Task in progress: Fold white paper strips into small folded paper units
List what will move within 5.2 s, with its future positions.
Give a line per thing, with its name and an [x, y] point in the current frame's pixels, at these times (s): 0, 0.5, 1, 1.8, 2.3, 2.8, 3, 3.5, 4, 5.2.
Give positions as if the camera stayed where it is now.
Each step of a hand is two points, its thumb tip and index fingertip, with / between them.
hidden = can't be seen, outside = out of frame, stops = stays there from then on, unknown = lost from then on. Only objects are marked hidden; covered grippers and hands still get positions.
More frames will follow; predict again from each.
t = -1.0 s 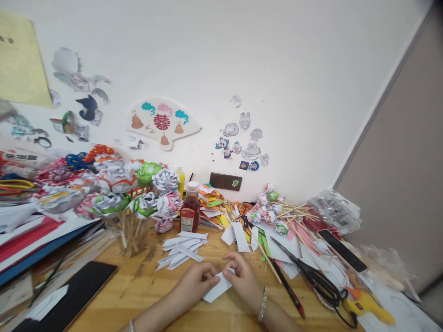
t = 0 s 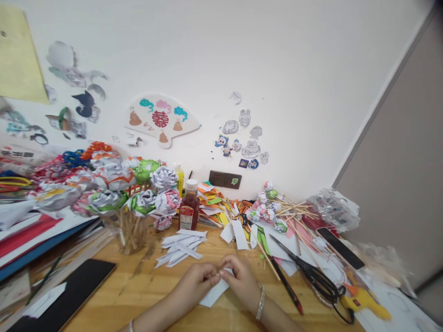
folded white paper strip: [216, 290] [220, 278] [222, 272] [221, 275] [220, 270] [214, 268] [215, 261] stops
left hand: [223, 275]/[216, 289] [220, 269]/[219, 283] [217, 267]/[222, 260] [219, 268]/[222, 273] [221, 271]/[210, 277] [211, 252]/[210, 251] [210, 248]/[207, 250] [211, 253]/[209, 256] stops
right hand: [222, 272]/[220, 268] [228, 262]/[229, 258] [230, 257]/[232, 253] [231, 257]/[231, 251] [226, 261]/[223, 267] [225, 264]/[223, 263] [223, 262]/[223, 261] [227, 257]/[227, 258] stops

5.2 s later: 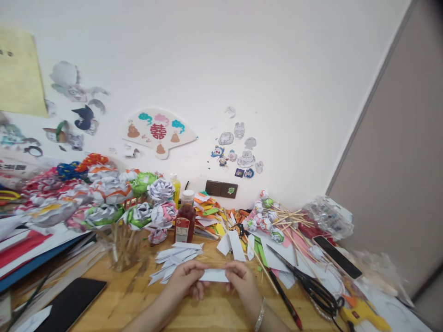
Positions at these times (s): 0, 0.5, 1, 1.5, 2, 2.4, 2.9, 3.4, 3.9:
folded white paper strip: [214, 276] [214, 276] [213, 279] [215, 283] [215, 287] [215, 288] [214, 286] [216, 283] [216, 281]
left hand: [208, 269]/[208, 271] [208, 269]/[208, 271] [214, 274]/[208, 274] [215, 276]/[213, 285] [217, 278]/[213, 290] [217, 279]/[214, 291] [215, 278]/[217, 282] [213, 278]/[217, 277] [213, 275]/[214, 274]
right hand: [225, 270]/[224, 270] [226, 271]/[225, 272] [223, 277]/[220, 277] [220, 277]/[219, 278] [220, 278]/[218, 278] [218, 281]/[216, 280] [221, 276]/[221, 270] [227, 268]/[232, 265] [220, 277]/[222, 271]

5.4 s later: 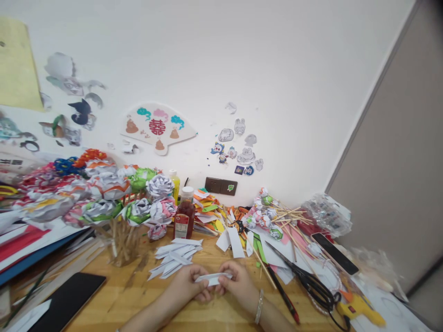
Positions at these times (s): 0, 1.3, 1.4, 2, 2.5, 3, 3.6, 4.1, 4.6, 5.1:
left hand: [214, 279]/[210, 283] [216, 279]/[210, 290] [216, 276]/[209, 288] [217, 279]/[211, 290] [210, 281]/[217, 279] [208, 273]/[211, 272] [211, 273]/[210, 268] [208, 264]/[205, 273] [216, 281]/[212, 294] [217, 285]/[211, 295]
right hand: [218, 278]/[220, 275] [215, 282]/[219, 281] [215, 278]/[222, 279] [215, 276]/[222, 281] [218, 273]/[217, 273] [220, 271]/[221, 272] [221, 272]/[221, 269] [221, 270]/[224, 268] [219, 279]/[220, 278] [218, 278]/[222, 284]

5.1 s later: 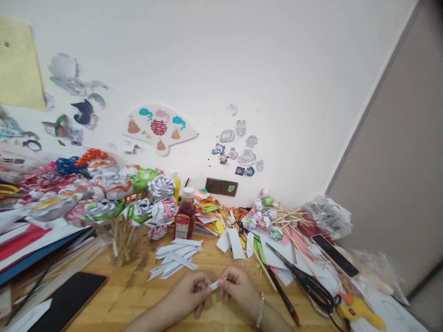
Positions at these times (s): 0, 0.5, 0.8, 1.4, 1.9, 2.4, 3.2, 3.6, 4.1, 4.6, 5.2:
folded white paper strip: [215, 286] [215, 288] [218, 278] [219, 273] [187, 230] [156, 249] stops
white paper strip: [235, 243] [235, 243] [235, 243] [235, 243] [235, 243] [231, 241] [215, 264] [209, 264] [206, 278] [212, 284] [216, 286]
white paper strip: hidden hidden hidden hidden hidden hidden [217, 275] [216, 291] [206, 266] stops
left hand: [218, 286]/[211, 295] [217, 288]/[210, 299] [216, 277]/[208, 290] [213, 269]/[206, 283] [189, 249]/[186, 240] [200, 260]/[197, 246] [203, 263]/[203, 250] [209, 265]/[213, 271] [209, 264]/[210, 277] [216, 280]/[220, 298] [226, 298]/[224, 309]
right hand: [219, 279]/[222, 285] [215, 287]/[219, 301] [224, 272]/[228, 288] [229, 265]/[230, 279] [231, 266]/[225, 260] [239, 266]/[230, 249] [233, 265]/[225, 262] [218, 292]/[210, 275] [224, 288]/[220, 277] [218, 290]/[217, 258] [220, 279]/[215, 279]

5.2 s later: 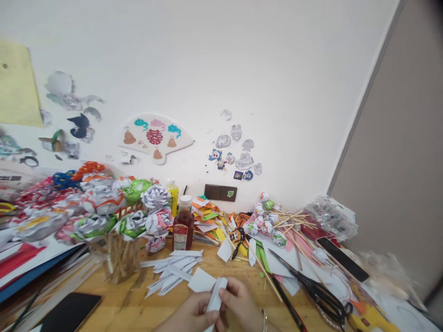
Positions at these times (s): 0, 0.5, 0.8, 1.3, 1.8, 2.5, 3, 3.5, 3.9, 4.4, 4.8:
white paper strip: [215, 302] [221, 298] [221, 298] [225, 291] [227, 282] [226, 284] [225, 288] [225, 292] [220, 300] [217, 306] [214, 302]
left hand: [227, 314]/[226, 327] [222, 300]/[216, 307] [223, 300]/[217, 311] [225, 302]/[219, 313] [225, 307]/[220, 309] [224, 300]/[217, 310] [223, 301]/[217, 310] [227, 308]/[221, 313] [227, 307]/[221, 318] [229, 310]/[221, 324] [227, 304]/[220, 319]
right hand: [220, 292]/[216, 293] [225, 281]/[229, 285] [225, 282]/[228, 284] [232, 272]/[231, 275] [223, 285]/[221, 279] [223, 289]/[220, 283] [230, 274]/[228, 279] [226, 278]/[226, 284] [225, 281]/[222, 290] [221, 287]/[221, 299] [218, 297]/[218, 295]

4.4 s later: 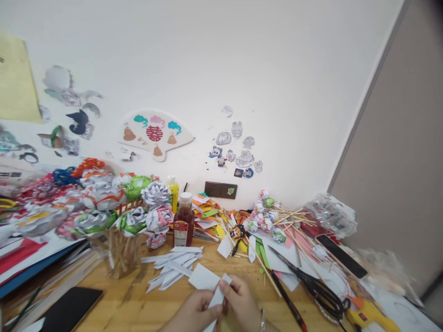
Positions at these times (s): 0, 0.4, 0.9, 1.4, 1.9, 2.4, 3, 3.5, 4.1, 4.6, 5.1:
white paper strip: [217, 301] [214, 298] [217, 289] [217, 291] [218, 291] [218, 292] [218, 290] [226, 278] [214, 288] [212, 271] [214, 276]
left hand: [228, 305]/[221, 318] [227, 299]/[219, 314] [223, 303]/[228, 312] [224, 320]/[224, 315] [226, 316]/[226, 313] [225, 325]/[223, 314] [223, 314]/[221, 309] [217, 290]/[225, 307] [214, 278]/[216, 290] [211, 275]/[211, 285] [216, 294]/[219, 290]
right hand: [221, 282]/[221, 294] [218, 292]/[218, 290] [221, 280]/[218, 286] [222, 278]/[218, 281] [226, 274]/[217, 282] [228, 271]/[224, 282] [232, 267]/[226, 265] [239, 265]/[239, 255] [218, 297]/[212, 281] [218, 293]/[215, 288] [217, 289]/[220, 286]

